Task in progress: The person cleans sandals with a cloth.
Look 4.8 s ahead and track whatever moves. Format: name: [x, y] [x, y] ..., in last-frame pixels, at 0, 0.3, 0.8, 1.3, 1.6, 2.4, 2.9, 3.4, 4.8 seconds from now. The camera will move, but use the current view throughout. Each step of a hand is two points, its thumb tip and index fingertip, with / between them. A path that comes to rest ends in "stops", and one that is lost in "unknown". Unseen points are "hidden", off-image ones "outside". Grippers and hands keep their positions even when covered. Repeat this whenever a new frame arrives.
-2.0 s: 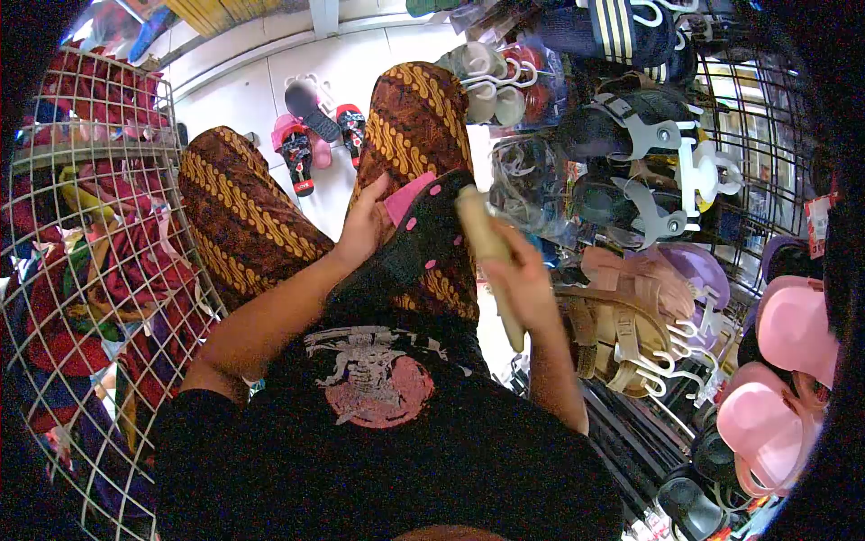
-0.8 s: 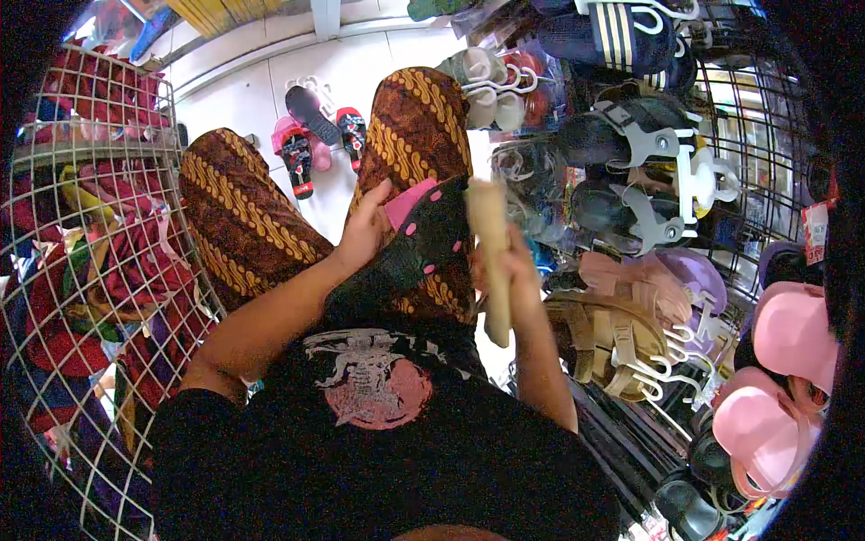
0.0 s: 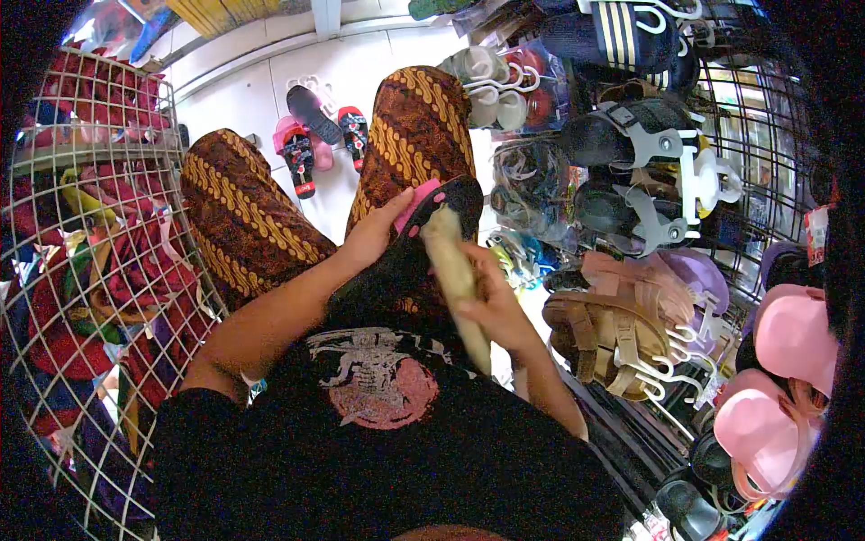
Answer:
pink slide sandal with black sole: [412, 248] [412, 248] [411, 250] [415, 249] [414, 251] [409, 253] [404, 250] [281, 194] [258, 159]
folded pale yellow cloth: [456, 279] [435, 294] [478, 267] [435, 306] [456, 287] [480, 252] [483, 231] [448, 186] [303, 141]
left hand: [398, 191]/[418, 195] [404, 182]/[431, 194] [398, 182]/[435, 191] [406, 188]/[436, 185] [417, 198]/[439, 186] [417, 201]/[423, 184] [414, 197]/[435, 186] [245, 133]/[302, 103] [205, 135]/[234, 107]
right hand: [458, 298]/[463, 235] [438, 340]/[429, 269] [477, 291]/[473, 238] [445, 351]/[424, 277] [463, 313]/[458, 247] [468, 269]/[482, 214] [460, 255]/[497, 208] [433, 203]/[461, 161] [287, 122]/[286, 131]

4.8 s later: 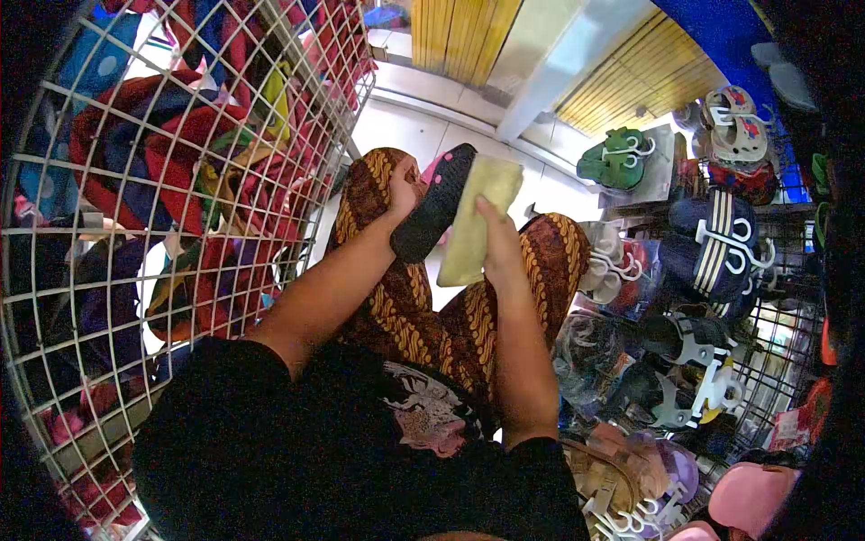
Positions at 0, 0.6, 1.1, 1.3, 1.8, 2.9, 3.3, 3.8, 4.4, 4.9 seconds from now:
pink slide sandal with black sole: [434, 206] [473, 246] [484, 250] [459, 216] [431, 190] [438, 178] [471, 173] [545, 262] [539, 313] [523, 313]
folded pale yellow cloth: [477, 220] [526, 230] [544, 247] [543, 235] [460, 208] [430, 208] [444, 261] [544, 320] [543, 349] [527, 353]
left hand: [409, 154]/[447, 156] [476, 248]/[471, 262] [470, 258]/[474, 261] [450, 215]/[463, 216] [420, 177]/[441, 180] [400, 167]/[438, 180] [436, 161]/[487, 186] [518, 237]/[554, 265] [519, 282]/[538, 303] [509, 291]/[525, 303]
right hand: [479, 200]/[468, 204] [556, 212]/[525, 200] [576, 227]/[545, 209] [575, 225]/[549, 201] [484, 230]/[483, 189] [438, 248]/[445, 196] [479, 284]/[473, 247] [538, 341]/[591, 299] [513, 377]/[548, 337] [501, 387]/[526, 359]

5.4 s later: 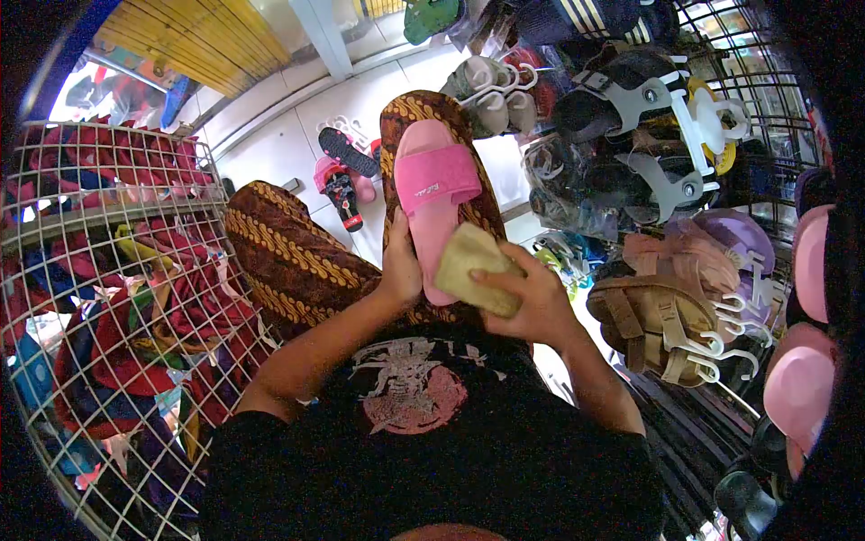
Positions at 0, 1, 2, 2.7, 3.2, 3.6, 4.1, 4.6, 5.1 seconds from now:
pink slide sandal with black sole: [434, 210] [425, 199] [427, 208] [421, 209] [398, 199] [391, 193] [409, 201] [412, 216] [392, 217]
folded pale yellow cloth: [477, 269] [457, 254] [451, 237] [446, 239] [447, 234] [444, 232] [433, 219] [410, 208] [444, 260]
left hand: [398, 204]/[434, 199] [398, 194]/[424, 183] [397, 222]/[400, 198] [398, 224]/[401, 196] [327, 165]/[357, 103] [275, 176]/[338, 82] [298, 175]/[375, 102] [320, 189]/[408, 155] [310, 171]/[378, 152]
right hand: [484, 313]/[474, 271] [457, 297]/[456, 244] [451, 274]/[449, 224] [423, 250]/[464, 200] [447, 287]/[464, 210] [465, 299]/[456, 242] [447, 296]/[448, 231] [431, 265]/[433, 213] [475, 335]/[464, 279]

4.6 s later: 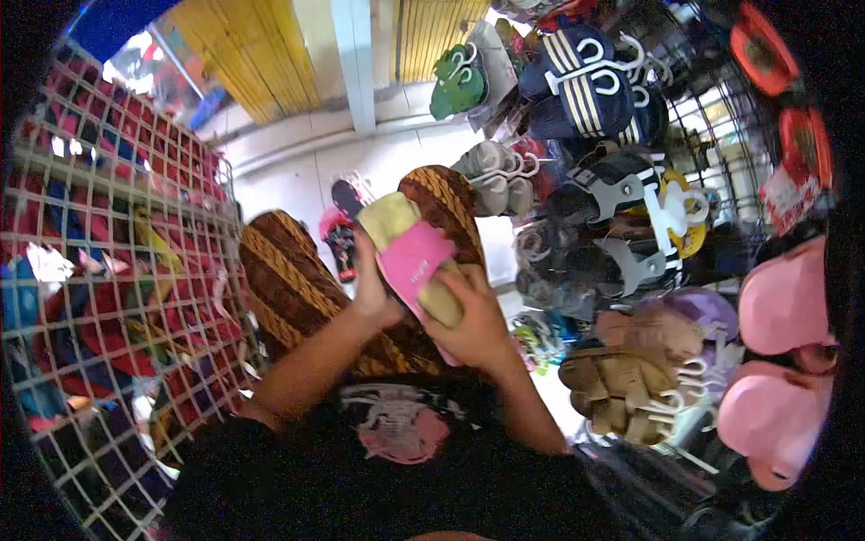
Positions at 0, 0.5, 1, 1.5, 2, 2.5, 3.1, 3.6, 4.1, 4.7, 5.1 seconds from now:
pink slide sandal with black sole: [418, 272] [398, 271] [381, 269] [381, 273] [390, 273] [376, 278] [388, 282] [387, 283] [382, 287] [420, 281] [423, 296]
folded pale yellow cloth: [418, 265] [436, 317] [478, 280] [410, 273] [459, 249] [443, 280] [462, 262] [448, 267] [426, 269] [481, 271] [490, 243]
left hand: [346, 232]/[423, 220] [334, 216]/[396, 212] [336, 204]/[381, 205] [340, 213]/[380, 200] [345, 215]/[387, 206] [339, 215]/[375, 204] [350, 208]/[389, 208] [353, 210]/[382, 206] [352, 213]/[387, 209] [396, 232]/[410, 225] [434, 269]/[433, 224]
right hand: [426, 317]/[436, 273] [455, 385]/[452, 335] [464, 333]/[478, 283] [420, 330]/[417, 281] [449, 294]/[461, 247] [438, 294]/[457, 259] [447, 305]/[462, 266] [440, 314]/[456, 278] [425, 321]/[438, 282] [483, 285]/[490, 267] [489, 253]/[507, 242]

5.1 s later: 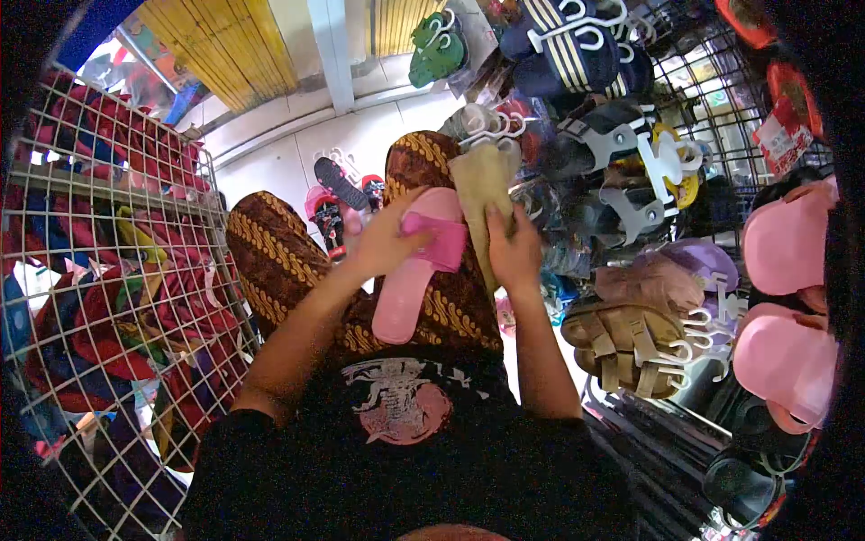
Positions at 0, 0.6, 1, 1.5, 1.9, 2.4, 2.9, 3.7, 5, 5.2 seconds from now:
pink slide sandal with black sole: [419, 261] [431, 265] [431, 264] [427, 261] [428, 263] [421, 258] [412, 258] [404, 245] [419, 247] [422, 239]
folded pale yellow cloth: [484, 200] [447, 188] [478, 182] [457, 200] [465, 179] [473, 172] [442, 175] [437, 176] [460, 167] [467, 161]
left hand: [428, 232]/[423, 187] [452, 244]/[440, 209] [450, 239]/[443, 214] [449, 236]/[442, 207] [445, 235]/[435, 207] [435, 227]/[430, 210] [425, 215]/[411, 184] [439, 290]/[445, 246] [431, 280]/[458, 255] [434, 280]/[461, 255]
right hand: [484, 210]/[501, 199] [448, 205]/[484, 193] [476, 196]/[507, 197] [464, 215]/[490, 192] [464, 200]/[496, 188] [467, 186]/[487, 178] [447, 178]/[470, 187] [445, 171]/[462, 189] [464, 174]/[486, 184] [470, 165]/[491, 181]

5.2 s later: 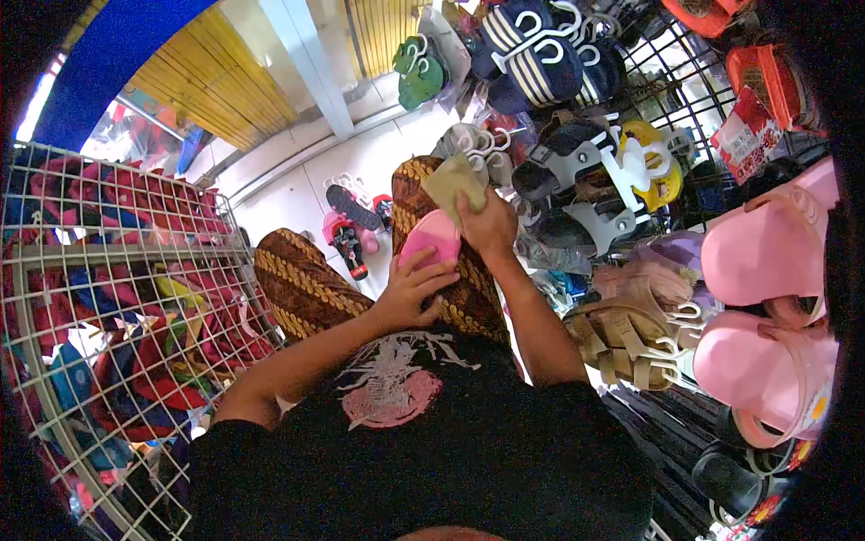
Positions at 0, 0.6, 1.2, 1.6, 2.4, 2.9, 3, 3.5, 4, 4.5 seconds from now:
pink slide sandal with black sole: [422, 265] [421, 250] [419, 263] [438, 302] [397, 280] [287, 277] [283, 268] [287, 249] [310, 235] [297, 240]
folded pale yellow cloth: [454, 188] [460, 200] [488, 227] [475, 273] [419, 307] [297, 280] [293, 272] [310, 270] [323, 260] [325, 266]
left hand: [436, 299]/[456, 276] [434, 280]/[435, 243] [433, 293]/[412, 241] [445, 332]/[439, 275] [382, 274]/[410, 275] [261, 272]/[281, 254] [265, 257]/[285, 243] [255, 249]/[277, 232] [280, 247]/[307, 237] [268, 245]/[297, 226]
right hand: [456, 193]/[479, 202] [459, 189]/[475, 206] [481, 256]/[503, 224] [488, 313]/[489, 265] [450, 345]/[424, 311] [325, 305]/[296, 280] [319, 290]/[292, 265] [325, 288]/[312, 261] [332, 285]/[325, 255] [337, 294]/[327, 260]

